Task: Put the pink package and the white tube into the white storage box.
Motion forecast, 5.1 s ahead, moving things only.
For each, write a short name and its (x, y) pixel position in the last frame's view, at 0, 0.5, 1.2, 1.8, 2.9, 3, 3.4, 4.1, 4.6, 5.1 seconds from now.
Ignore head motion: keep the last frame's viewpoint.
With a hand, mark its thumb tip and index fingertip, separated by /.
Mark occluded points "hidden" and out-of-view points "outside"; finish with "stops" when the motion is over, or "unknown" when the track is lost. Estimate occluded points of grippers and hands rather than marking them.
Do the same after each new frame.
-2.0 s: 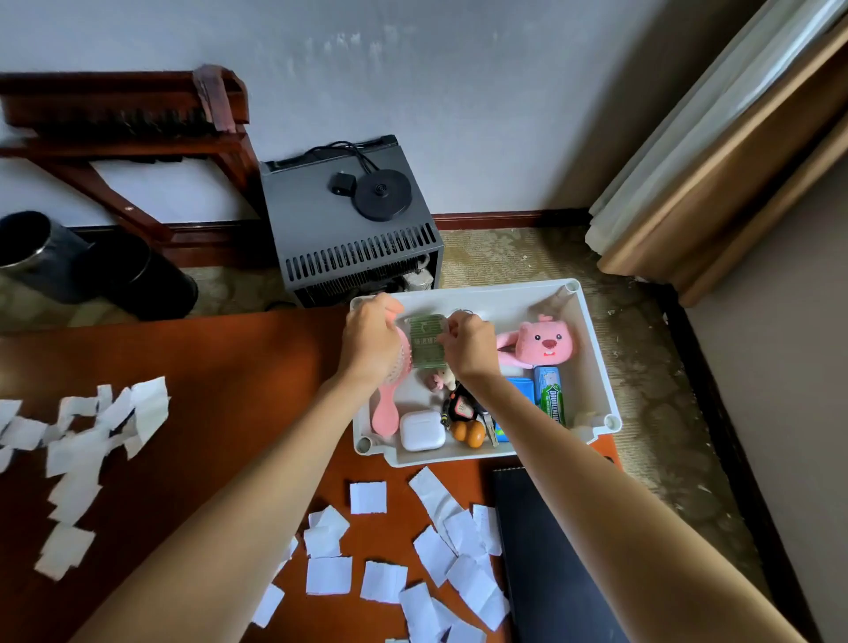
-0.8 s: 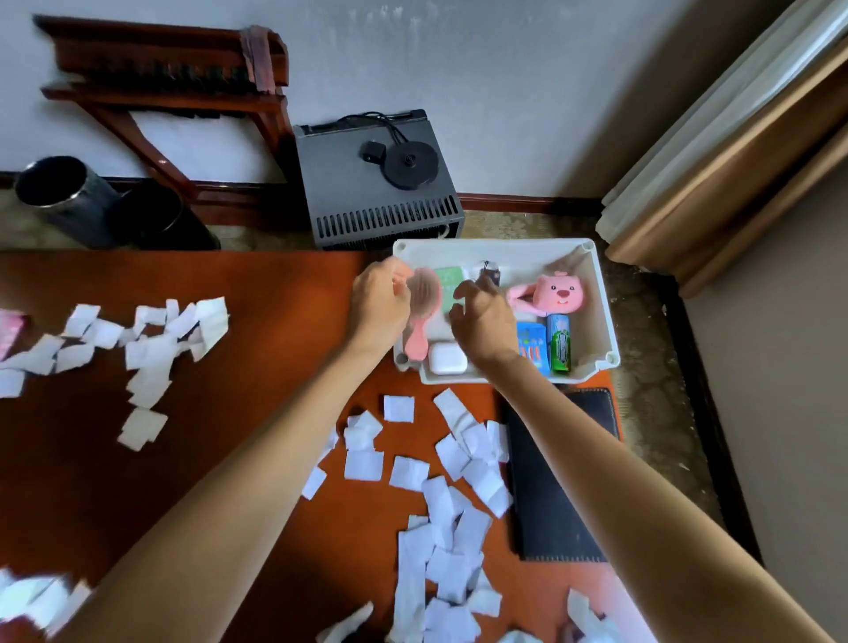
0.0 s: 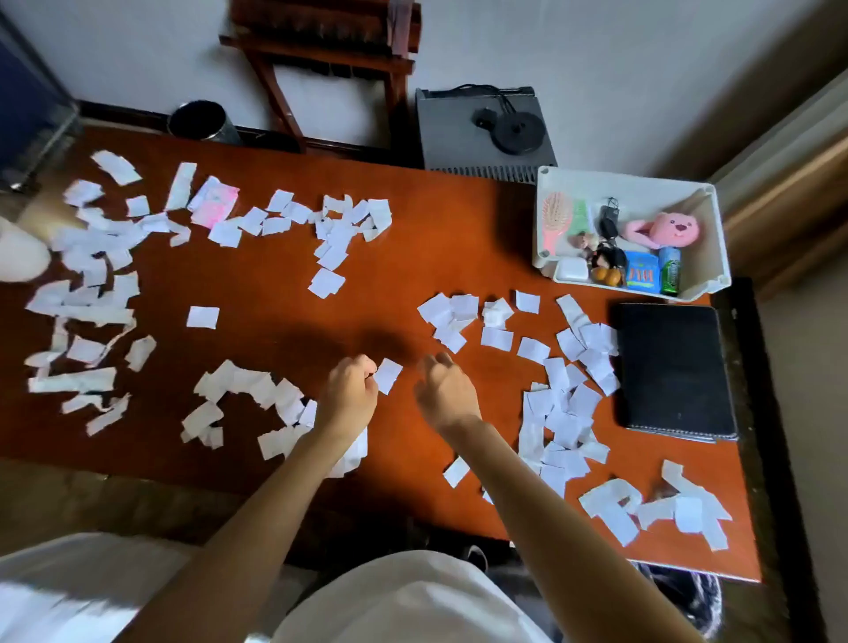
pink package: (216, 204) (216, 204) (216, 204) (200, 186) (620, 226) (637, 223) (613, 210) (601, 228) (585, 206) (581, 203)
white tube: (203, 194) (203, 194) (203, 194) (180, 174) (579, 205) (583, 199) (582, 190) (575, 198) (566, 185) (565, 184)
left hand: (362, 372)/(369, 363) (217, 364)/(213, 359) (171, 184)/(174, 191) (179, 180)/(176, 186) (586, 211)/(571, 203) (588, 205)/(572, 197) (585, 189)/(578, 182) (580, 192)/(569, 189) (571, 179)/(562, 177) (571, 179)/(561, 176)
right hand: (429, 380)/(420, 362) (314, 339)/(306, 322) (205, 201)/(228, 206) (200, 179)/(217, 185) (636, 205)/(650, 217) (656, 201)/(665, 216) (628, 214)/(628, 217) (624, 221)/(621, 222) (610, 194)/(600, 190) (609, 208)/(608, 205)

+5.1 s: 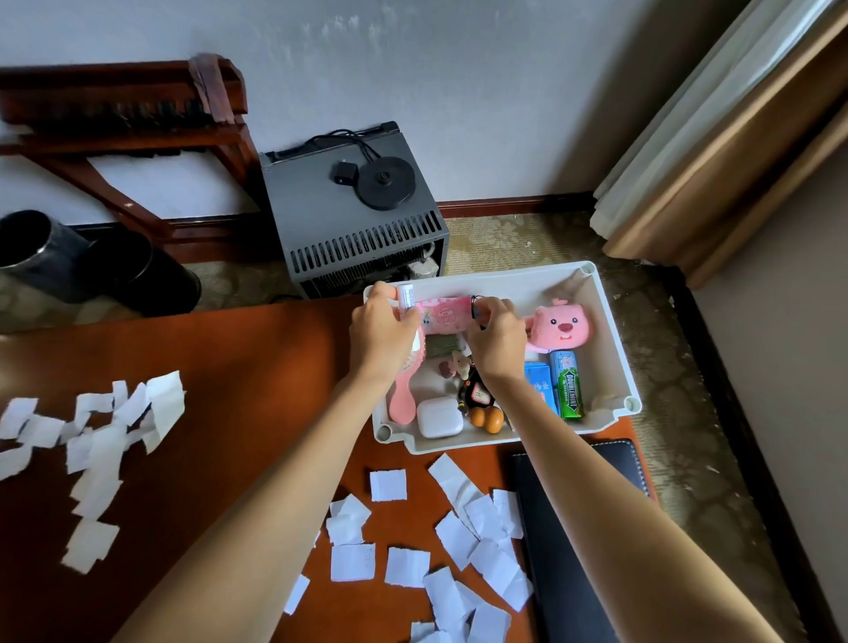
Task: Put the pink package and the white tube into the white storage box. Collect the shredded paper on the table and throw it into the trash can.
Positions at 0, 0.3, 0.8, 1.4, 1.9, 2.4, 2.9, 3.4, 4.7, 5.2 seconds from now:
white tube: (408, 308) (422, 345) (448, 351) (431, 365) stops
pile of white paper scraps: (470, 563) (470, 563) (470, 563) (470, 563) (470, 563) (470, 563) (418, 539) (338, 584) (315, 556) (287, 588)
left hand: (409, 306)/(399, 301) (420, 335)/(409, 322) (387, 333)/(396, 326) (364, 347)/(375, 341) (339, 550)/(354, 522) outside outside outside outside/(148, 640) outside
right hand: (478, 318)/(478, 309) (446, 365)/(443, 356) (441, 375)/(453, 391) (444, 380)/(447, 369) (452, 564)/(449, 530) outside outside outside outside/(259, 642) (62, 506)/(71, 437)

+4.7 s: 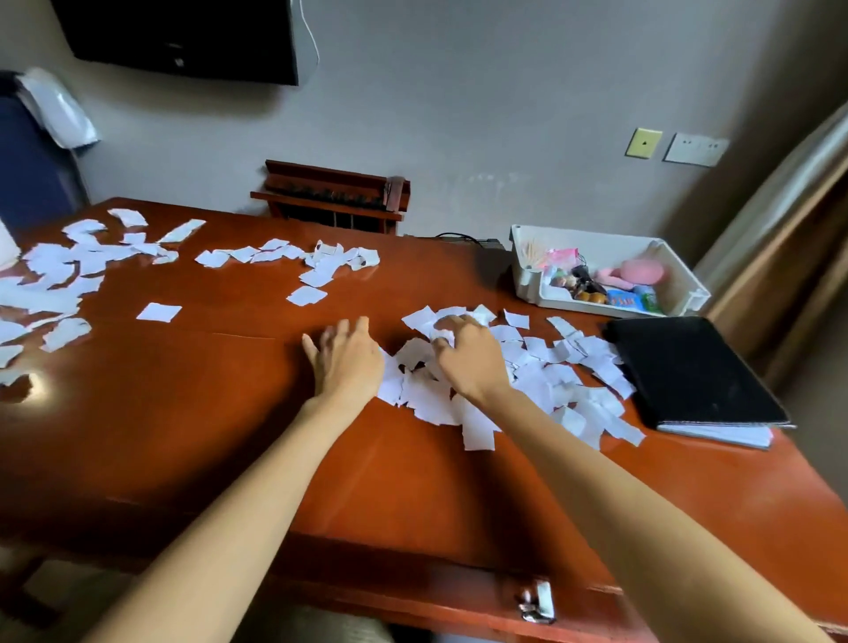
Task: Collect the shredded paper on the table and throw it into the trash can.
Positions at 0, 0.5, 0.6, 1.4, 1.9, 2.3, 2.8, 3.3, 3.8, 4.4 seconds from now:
pile of white paper scraps: (437, 378) (408, 397) (408, 397) (409, 358) (490, 366) (512, 378) (466, 373) stops
handful of white paper scraps: hidden hidden hidden hidden hidden hidden (491, 372) (524, 368) (581, 391) outside
handful of white paper scraps: hidden hidden hidden hidden hidden hidden (585, 405) (629, 386) (678, 428) outside
left hand: (361, 336)/(359, 312) (269, 251)/(253, 235) (272, 243)/(255, 228) (364, 318)/(365, 301) (505, 392)/(496, 357) (501, 401)/(477, 367) (490, 365)/(484, 360) (532, 335)/(531, 334) (588, 332)/(592, 345) outside
right hand: (441, 339)/(436, 326) (315, 258)/(330, 235) (303, 251)/(322, 230) (394, 313)/(392, 299) (547, 393)/(554, 363) (542, 418)/(554, 387) (604, 402)/(585, 378) (640, 388)/(632, 363) (691, 417)/(675, 394) outside

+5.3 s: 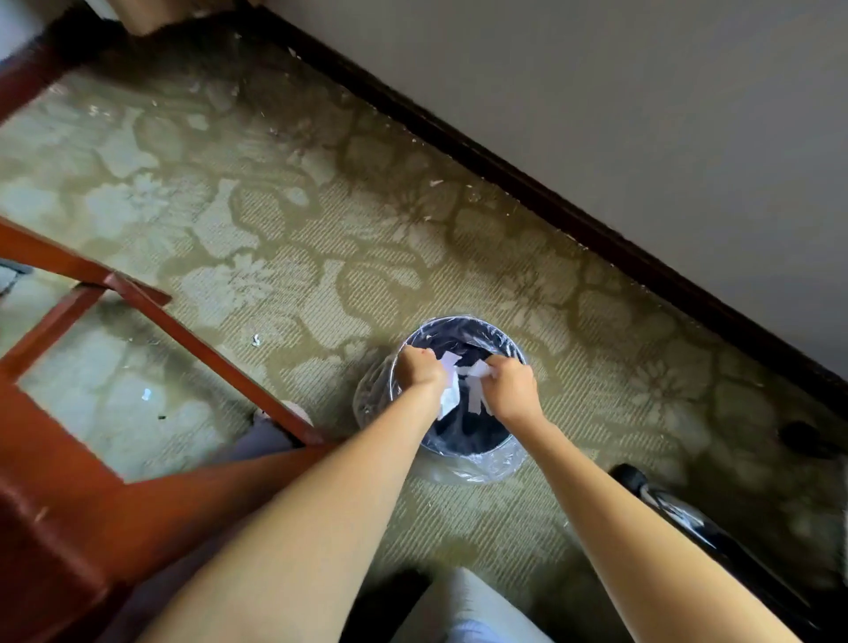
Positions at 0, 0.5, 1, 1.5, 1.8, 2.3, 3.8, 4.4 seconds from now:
handful of white paper scraps: (477, 382) (465, 380) (462, 445) stops
left hand: (425, 354)/(425, 360) (411, 379)/(417, 356) (378, 362)/(403, 333) unknown
right hand: (501, 379)/(494, 386) (482, 381)/(477, 363) (497, 346)/(492, 332) unknown

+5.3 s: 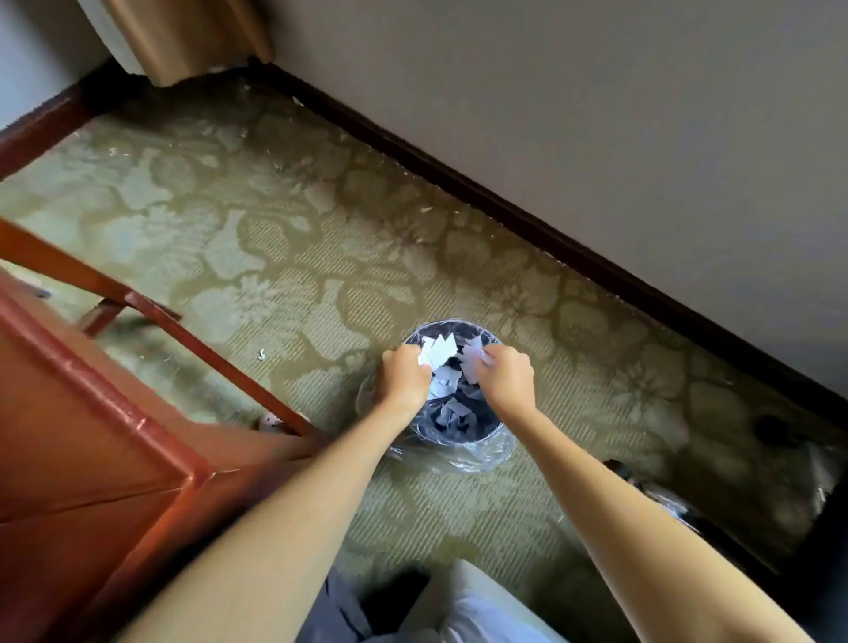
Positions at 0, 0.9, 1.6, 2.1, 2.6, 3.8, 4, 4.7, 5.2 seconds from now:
handful of white paper scraps: (437, 351) (439, 370) hidden hidden hidden hidden hidden hidden hidden
handful of white paper scraps: (474, 358) (462, 384) hidden hidden hidden hidden hidden hidden hidden
left hand: (413, 364)/(421, 377) (441, 381)/(423, 353) (362, 290)/(372, 277) unknown
right hand: (489, 360)/(500, 369) (482, 383)/(473, 368) (469, 308)/(460, 293) unknown

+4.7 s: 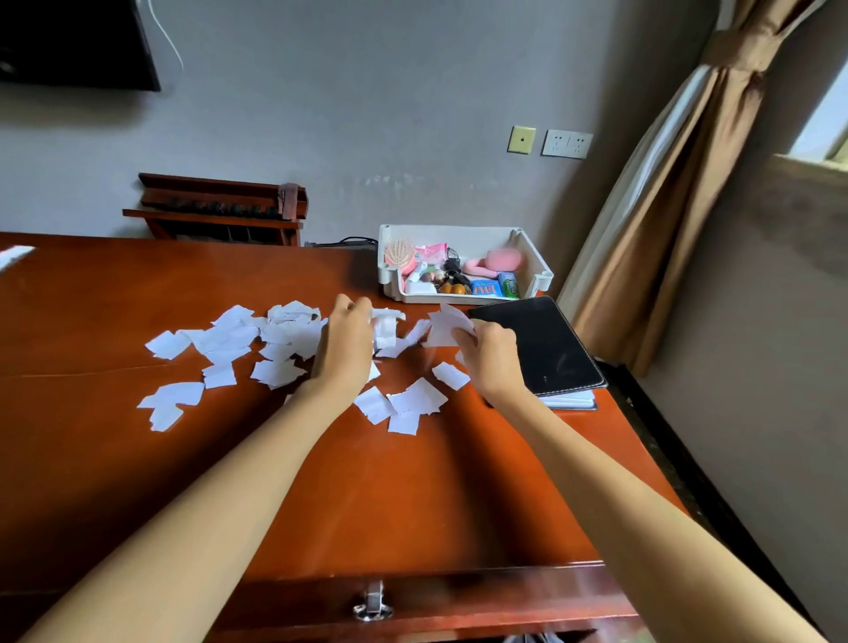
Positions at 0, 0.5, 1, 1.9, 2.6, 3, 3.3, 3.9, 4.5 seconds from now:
handful of white paper scraps: (383, 329) (393, 335) (460, 295) outside outside outside outside outside outside
handful of white paper scraps: (445, 326) (483, 347) (542, 309) outside outside outside outside stops
left hand: (365, 315)/(361, 310) (386, 333)/(371, 326) (458, 295)/(446, 296) outside outside outside outside outside (795, 483)/(795, 495)
right hand: (460, 326)/(456, 334) (487, 361)/(491, 377) (555, 327)/(566, 341) outside outside outside outside outside outside

